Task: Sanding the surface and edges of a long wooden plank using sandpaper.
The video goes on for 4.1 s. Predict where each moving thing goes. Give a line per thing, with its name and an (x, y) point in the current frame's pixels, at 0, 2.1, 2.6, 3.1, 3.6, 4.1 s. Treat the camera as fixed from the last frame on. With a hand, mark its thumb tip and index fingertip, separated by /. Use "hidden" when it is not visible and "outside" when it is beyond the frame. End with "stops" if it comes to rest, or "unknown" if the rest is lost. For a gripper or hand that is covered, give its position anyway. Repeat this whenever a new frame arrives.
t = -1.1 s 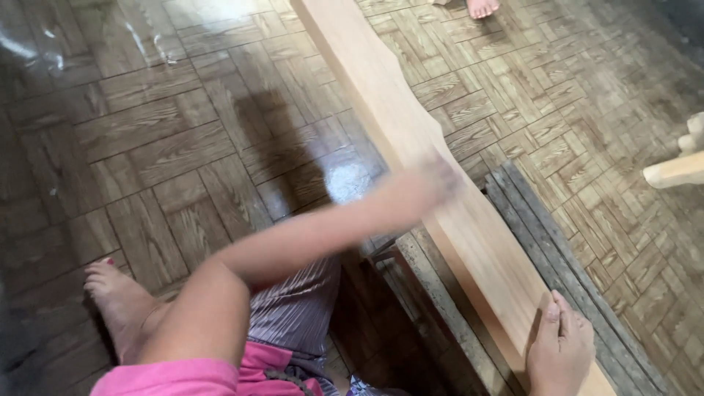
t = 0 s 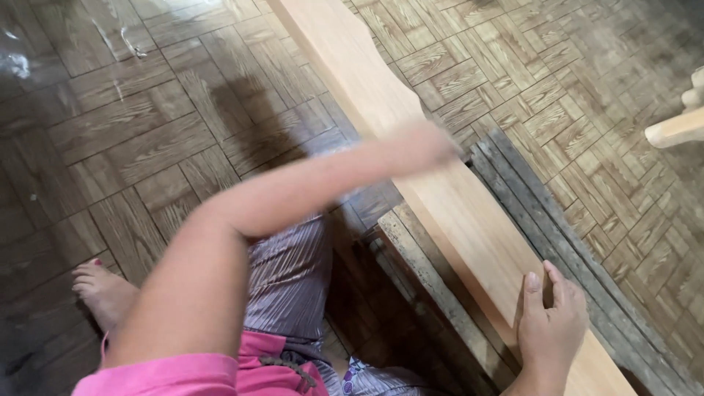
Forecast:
small piece of sandpaper: (451, 148) (347, 53) (348, 5) outside (470, 235) (537, 345)
left hand: (454, 155)/(460, 160) (346, 73)/(349, 75) (336, 15)/(334, 32) outside (463, 263)/(473, 261) (531, 361)/(542, 355)

